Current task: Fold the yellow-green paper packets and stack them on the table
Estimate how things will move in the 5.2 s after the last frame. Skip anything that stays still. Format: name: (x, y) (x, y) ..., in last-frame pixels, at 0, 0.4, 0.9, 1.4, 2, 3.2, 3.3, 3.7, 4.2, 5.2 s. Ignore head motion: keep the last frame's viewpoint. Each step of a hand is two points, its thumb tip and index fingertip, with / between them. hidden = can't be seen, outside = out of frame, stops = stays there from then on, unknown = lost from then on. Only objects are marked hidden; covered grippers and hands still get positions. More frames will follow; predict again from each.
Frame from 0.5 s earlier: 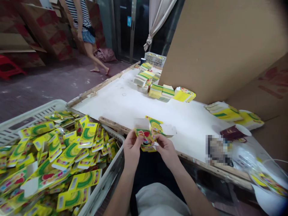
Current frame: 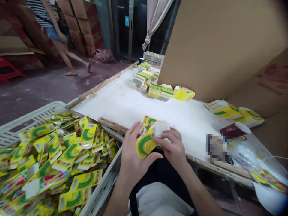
yellow-green paper packet: (147, 143) (156, 151) (152, 145) (141, 142) hidden hidden hidden hidden hidden hidden
yellow-green paper packet: (151, 122) (151, 122) (151, 122) (151, 122) (156, 125) (139, 139) (143, 133) (151, 140) (158, 146) (140, 137)
left hand: (156, 152)/(141, 126) (157, 153)/(156, 133) (155, 148)/(149, 132) (126, 133)/(127, 133) unknown
right hand: (163, 140)/(154, 139) (156, 140)/(154, 127) (153, 149)/(147, 134) (150, 149)/(145, 139) (162, 132)/(159, 123) (152, 142)/(150, 142) (158, 137)/(154, 136) (159, 142)/(158, 131) (159, 137)/(164, 122) (152, 145)/(148, 135)

